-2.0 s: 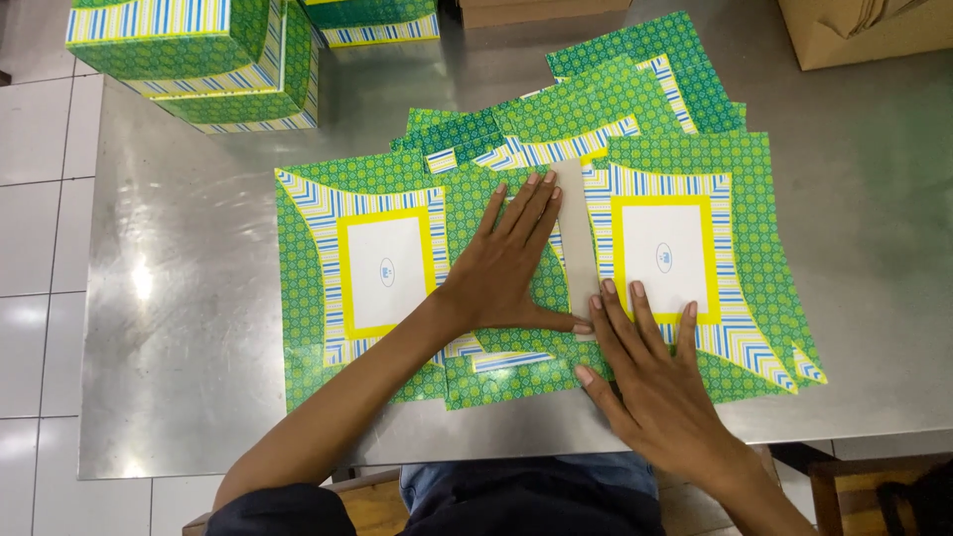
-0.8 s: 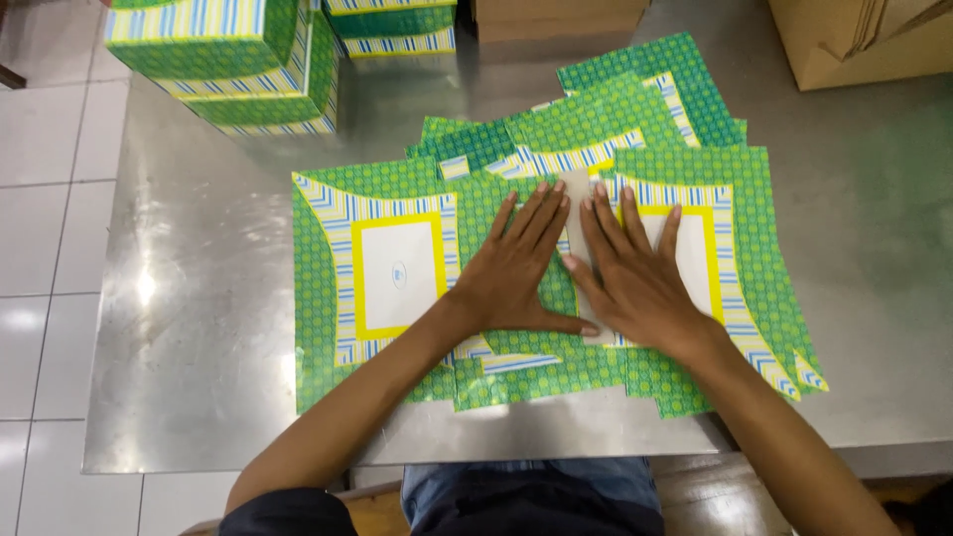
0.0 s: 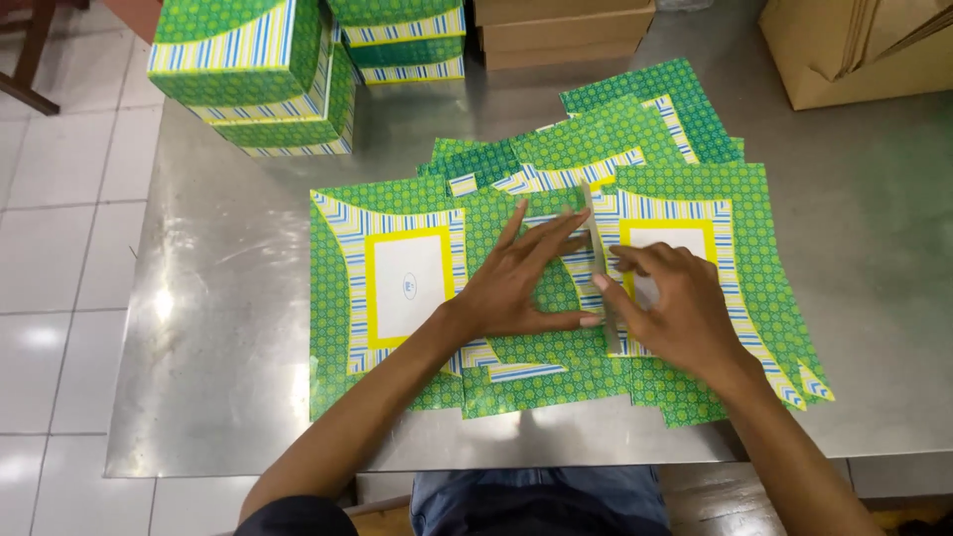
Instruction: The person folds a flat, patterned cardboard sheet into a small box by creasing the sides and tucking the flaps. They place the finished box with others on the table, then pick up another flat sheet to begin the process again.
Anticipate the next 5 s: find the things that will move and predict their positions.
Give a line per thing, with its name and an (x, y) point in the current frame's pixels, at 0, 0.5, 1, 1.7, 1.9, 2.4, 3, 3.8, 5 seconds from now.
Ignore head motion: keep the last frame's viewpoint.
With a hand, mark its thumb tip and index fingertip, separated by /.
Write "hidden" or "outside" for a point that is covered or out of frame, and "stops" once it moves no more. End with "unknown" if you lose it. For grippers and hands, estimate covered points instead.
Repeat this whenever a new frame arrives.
green patterned cardboard box blank: (463, 286) (481, 275) (455, 282) (461, 303) (458, 281) stops
left hand: (599, 329)/(590, 208) (610, 332)/(627, 308) (566, 334)/(584, 270) (552, 406)/(551, 334) (553, 439)/(560, 359) (583, 366)/(598, 284) (581, 345)/(590, 254) (577, 347)/(598, 290) (578, 347)/(597, 286)
right hand: (599, 284)/(608, 254) (631, 215)/(620, 193) (677, 233)/(690, 192) (638, 278)/(617, 289) (626, 288)/(602, 294) (622, 327)/(599, 293) (598, 313)/(591, 227) (597, 312)/(593, 208) (614, 312)/(601, 218)

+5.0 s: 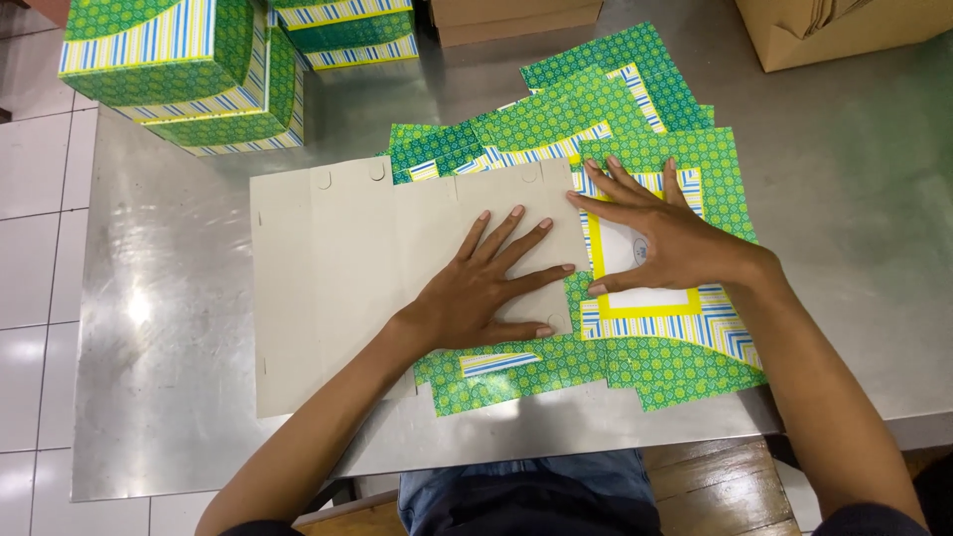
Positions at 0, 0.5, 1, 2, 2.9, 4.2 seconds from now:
green patterned cardboard box blank: (417, 274) (416, 278) (415, 277) (415, 277) (424, 278) (395, 292)
left hand: (552, 336)/(569, 270) (549, 335)/(569, 272) (551, 338)/(569, 271) (550, 336)/(568, 272) (565, 223)/(546, 152) (533, 268)/(542, 235)
right hand: (587, 297)/(570, 199) (557, 307)/(556, 193) (536, 303)/(554, 191) (535, 311)/(562, 195) (582, 300)/(572, 205) (514, 217)/(539, 117)

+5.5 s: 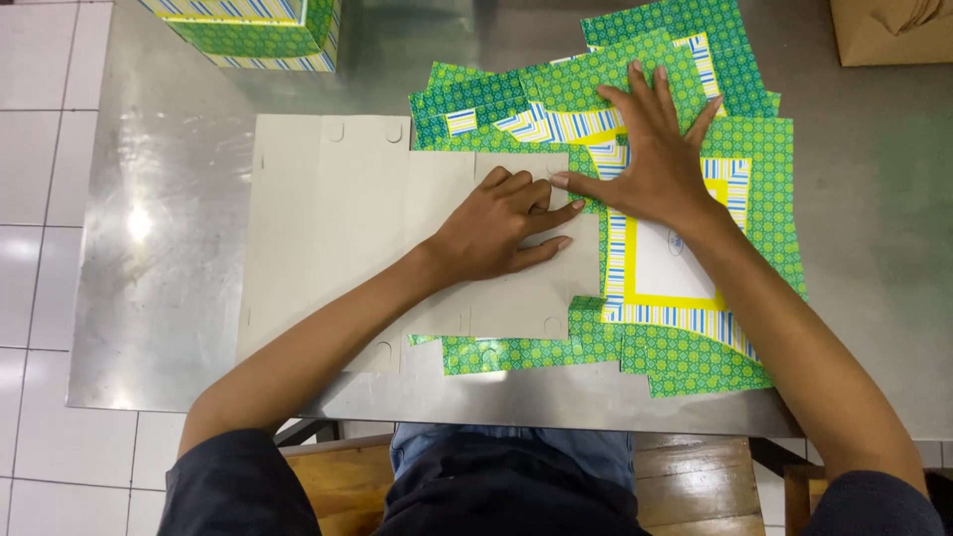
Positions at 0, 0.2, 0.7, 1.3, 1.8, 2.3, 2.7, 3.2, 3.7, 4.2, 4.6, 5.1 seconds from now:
left hand: (564, 240)/(575, 207) (563, 241)/(576, 207) (564, 239)/(578, 207) (565, 239)/(576, 207) (563, 240)/(579, 205) (573, 232)/(575, 187) (559, 187)/(586, 173) (554, 173)/(561, 152) (577, 184)/(553, 169) (548, 183)/(568, 177) (548, 201)/(555, 203) (541, 252)/(532, 223)
right hand: (556, 183)/(595, 90) (559, 183)/(595, 90) (596, 190)/(603, 94) (566, 181)/(602, 97) (593, 191)/(606, 102) (592, 162)/(605, 100) (632, 153)/(628, 127) (568, 302)/(615, 287) (551, 331)/(564, 255) (567, 320)/(549, 270) (546, 295)/(538, 271) (542, 305)/(556, 176)

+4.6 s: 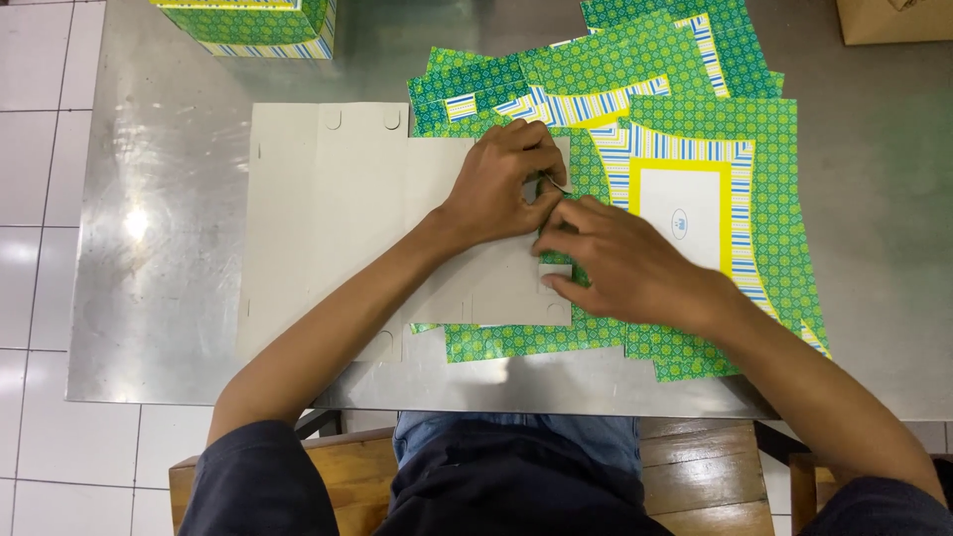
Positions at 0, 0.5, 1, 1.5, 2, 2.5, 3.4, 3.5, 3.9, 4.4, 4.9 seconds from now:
left hand: (551, 184)/(558, 186) (545, 235)/(535, 206) (543, 256)/(548, 190) (541, 256)/(541, 185) (545, 259)/(551, 196) stops
right hand: (550, 278)/(542, 255) (546, 288)/(558, 158) (524, 281)/(541, 148) (550, 283)/(541, 148) (522, 288)/(546, 139) (543, 292)/(556, 139) (518, 293)/(549, 143) (516, 298)/(547, 142) (553, 292)/(560, 135) (555, 289)/(562, 136) (527, 292)/(542, 146)

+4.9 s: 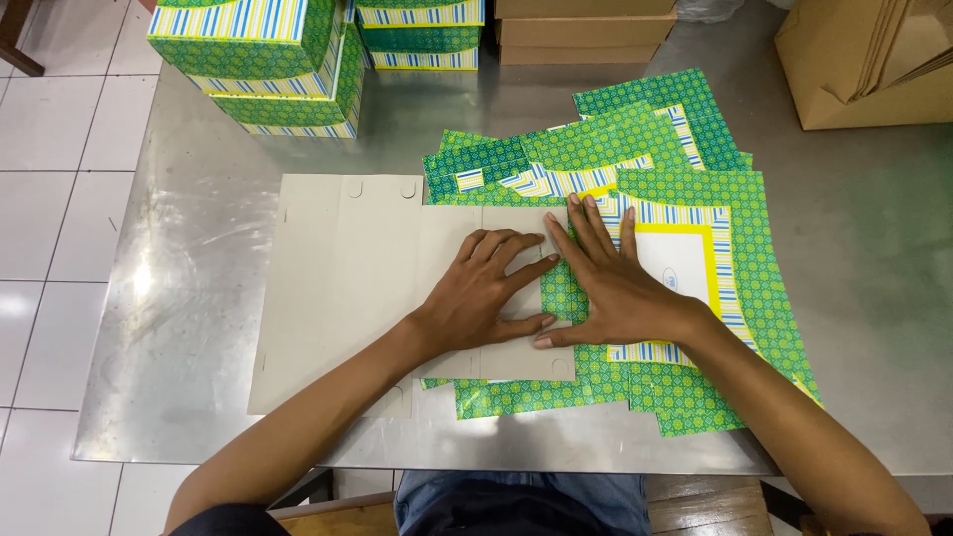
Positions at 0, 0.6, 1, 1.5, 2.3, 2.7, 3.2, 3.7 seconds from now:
right hand: (534, 350)/(545, 216) (554, 244)/(565, 195) (536, 237)/(569, 197) (558, 233)/(565, 197) (533, 234)/(562, 196) (547, 234)/(557, 197) (561, 234)/(553, 195) (536, 234)/(562, 204)

